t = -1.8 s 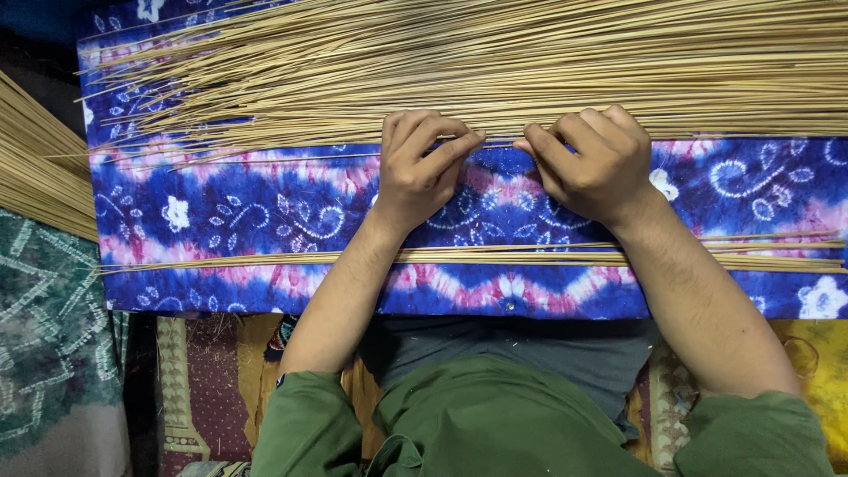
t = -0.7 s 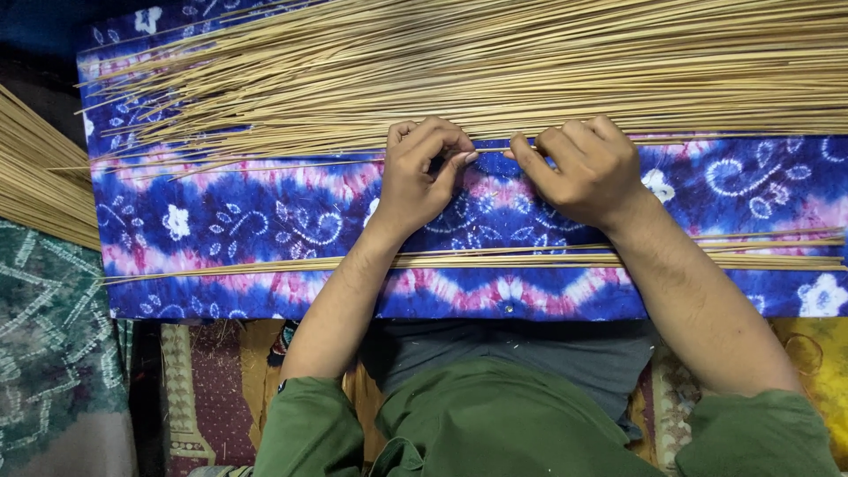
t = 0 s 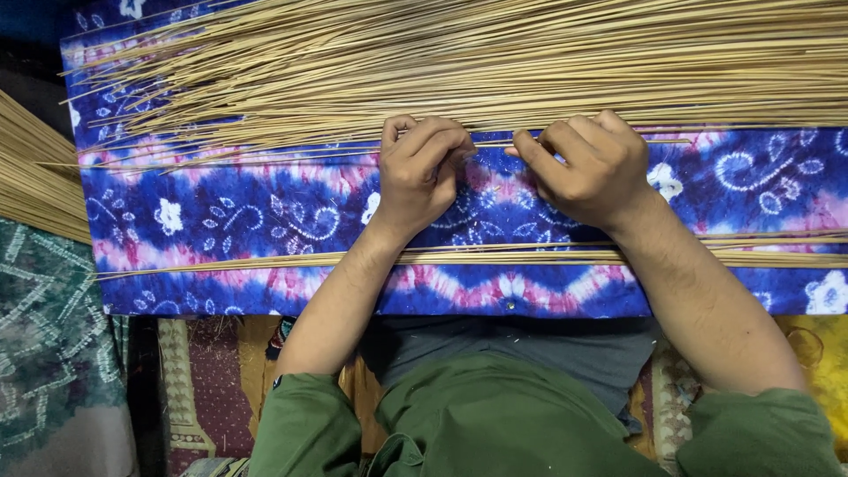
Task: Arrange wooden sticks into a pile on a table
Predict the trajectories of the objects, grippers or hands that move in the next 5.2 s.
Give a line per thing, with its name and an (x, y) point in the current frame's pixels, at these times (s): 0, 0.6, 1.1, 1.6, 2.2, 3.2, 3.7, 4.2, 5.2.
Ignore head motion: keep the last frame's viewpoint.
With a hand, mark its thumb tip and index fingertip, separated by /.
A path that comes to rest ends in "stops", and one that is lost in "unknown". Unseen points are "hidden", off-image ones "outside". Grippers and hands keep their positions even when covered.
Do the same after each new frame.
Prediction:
right hand: (535, 142)/(514, 133) (528, 138)/(522, 137) (528, 138)/(525, 135) (525, 136)/(526, 131) (525, 136)/(525, 131) (514, 139)/(511, 125) (508, 143)/(503, 137) (526, 127)/(523, 127) (569, 122)/(544, 122)

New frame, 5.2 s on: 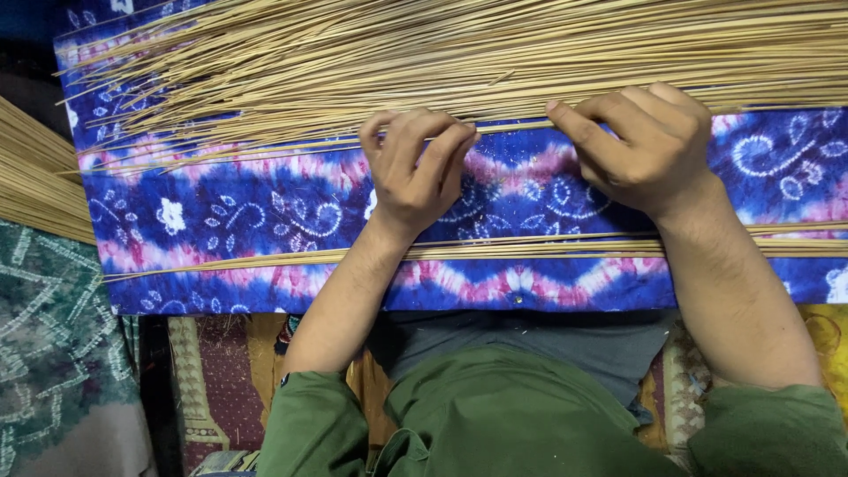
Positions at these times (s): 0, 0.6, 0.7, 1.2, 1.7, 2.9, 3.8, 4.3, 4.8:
long thin tan stick: (358, 140) (359, 66) (339, 74) (350, 81) (370, 81) (381, 82) (393, 83) stops
right hand: (574, 109)/(547, 109) (531, 136)/(502, 117) (521, 142)/(492, 127) (508, 149)/(486, 134) (504, 142)/(481, 134) (504, 139)/(479, 132) (503, 141)/(477, 131) (503, 147)/(480, 136) (500, 154)/(478, 145)

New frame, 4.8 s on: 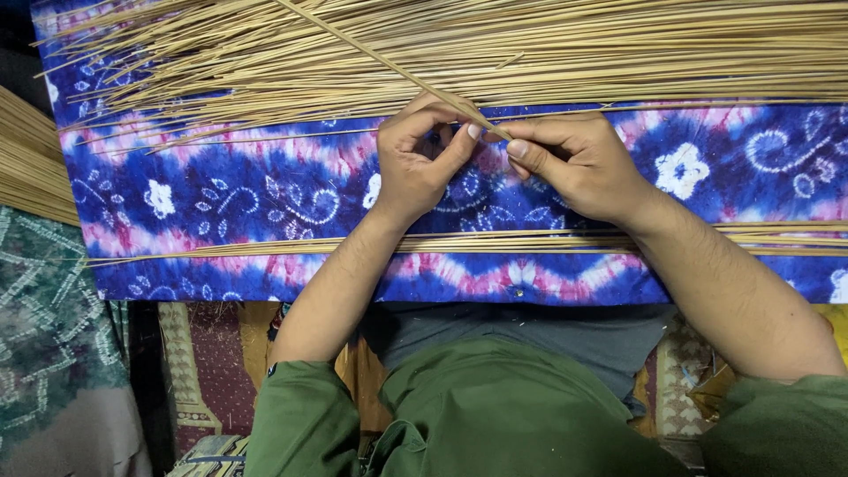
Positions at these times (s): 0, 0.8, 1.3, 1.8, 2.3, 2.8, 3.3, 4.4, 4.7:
long thin tan stick: (398, 69) (405, 67) (397, 67) (398, 66) (412, 66) (460, 62) (555, 68) (399, 74) (374, 74)
small brown stick sliver: hidden hidden (490, 133) (491, 134) (492, 138) (498, 140) (507, 132) hidden hidden
left hand: (482, 121)/(480, 124) (491, 131)/(491, 133) (488, 138)/(488, 139) (487, 140)/(487, 143) (487, 142)/(487, 144) (489, 146)/(489, 148) (491, 140)/(488, 146) (501, 136)/(498, 126) (499, 135)/(497, 128)
right hand: (509, 144)/(486, 134) (511, 139)/(489, 137) (512, 138)/(490, 133) (510, 136)/(490, 135) (511, 133)/(492, 130) (525, 125)/(507, 120) (565, 124)/(535, 125) (501, 143)/(494, 146) (505, 135)/(496, 136)

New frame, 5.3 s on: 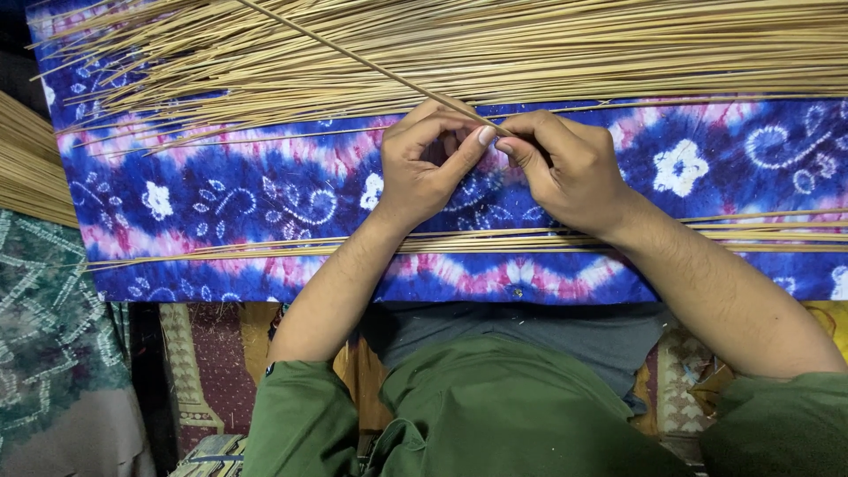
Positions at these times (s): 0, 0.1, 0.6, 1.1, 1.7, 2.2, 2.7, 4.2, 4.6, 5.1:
long thin tan stick: (378, 69) (377, 69) (366, 69) (393, 67) (443, 68) (529, 65) (633, 76) (658, 130) (658, 120) (654, 135)
left hand: (495, 130)/(488, 129) (495, 129)/(488, 131) (493, 129)/(488, 131) (494, 131)/(491, 128) (499, 140)/(494, 135) (497, 136)/(494, 134) (481, 123)/(479, 133) (490, 139)/(493, 137) (478, 140)/(490, 147) (465, 148)/(489, 152)
right hand: (504, 131)/(494, 130) (503, 130)/(494, 128) (503, 132)/(496, 130) (503, 128)/(496, 129) (518, 141)/(510, 131) (551, 143)/(550, 124) (565, 148)/(566, 138) (565, 134)/(546, 128) (558, 133)/(543, 130) (540, 149)/(530, 146)

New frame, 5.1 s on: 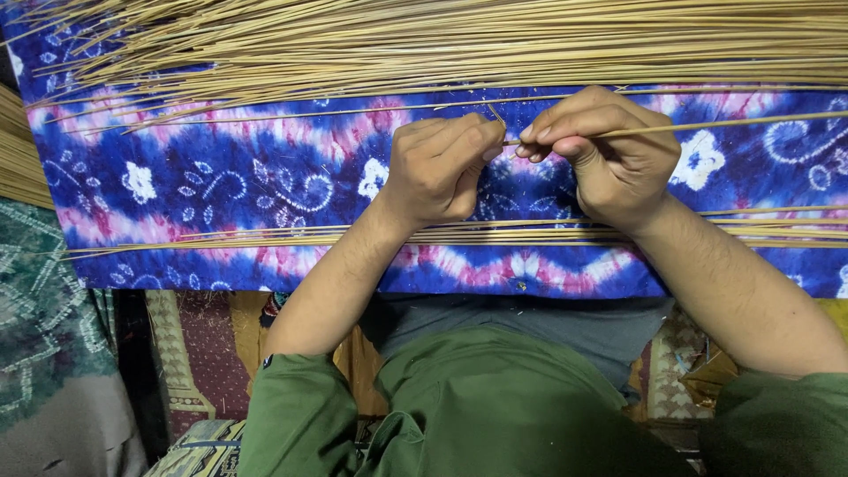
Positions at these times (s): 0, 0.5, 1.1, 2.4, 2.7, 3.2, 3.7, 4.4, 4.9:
long thin tan stick: (682, 127) (688, 132) (686, 134) (689, 145) (692, 145) (680, 145) (688, 150) (682, 172) (745, 177)
left hand: (475, 136)/(501, 140) (505, 138)/(505, 139) (502, 141)/(501, 147) (497, 129)/(501, 141) (495, 128)/(499, 137) (496, 135)/(499, 118) (495, 128)/(498, 138) (486, 128)/(491, 142) (505, 137)/(505, 142)
right hand: (559, 139)/(546, 135) (573, 138)/(559, 134) (564, 142)/(551, 137) (568, 145)/(554, 143) (572, 146)/(558, 141) (584, 143)/(568, 135) (579, 145)/(564, 140) (572, 158)/(557, 151) (571, 156)/(551, 156)

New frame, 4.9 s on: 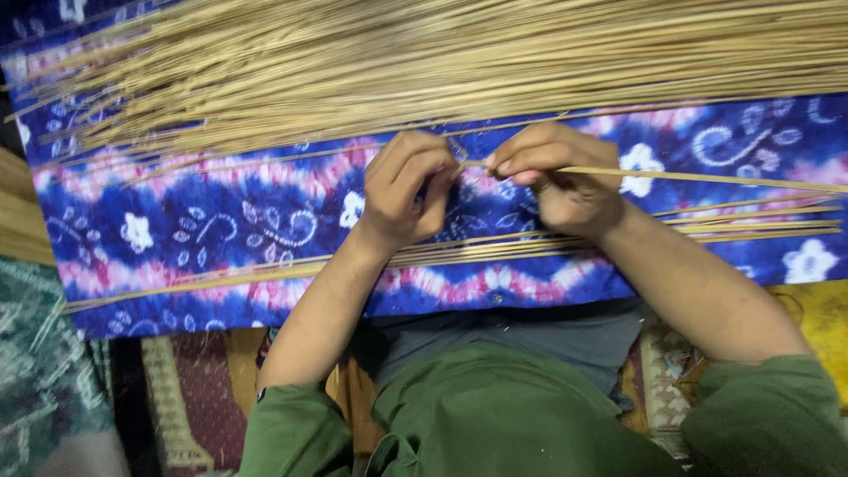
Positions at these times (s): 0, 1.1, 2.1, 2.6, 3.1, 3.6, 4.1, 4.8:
long thin tan stick: (656, 175) (684, 169) (606, 193) (593, 192) (592, 195) (597, 195) stops
left hand: (458, 160)/(458, 165) (451, 173)/(453, 188) (439, 167)/(457, 179) (454, 170)/(454, 165) (457, 167)/(459, 166) (451, 169)/(461, 177) (434, 169)/(461, 179) (437, 173)/(463, 177)
right hand: (510, 171)/(496, 173) (497, 186)/(485, 186) (522, 199)/(512, 192) (530, 197)/(518, 192) (529, 200)/(517, 192) (523, 196)/(512, 192) stops

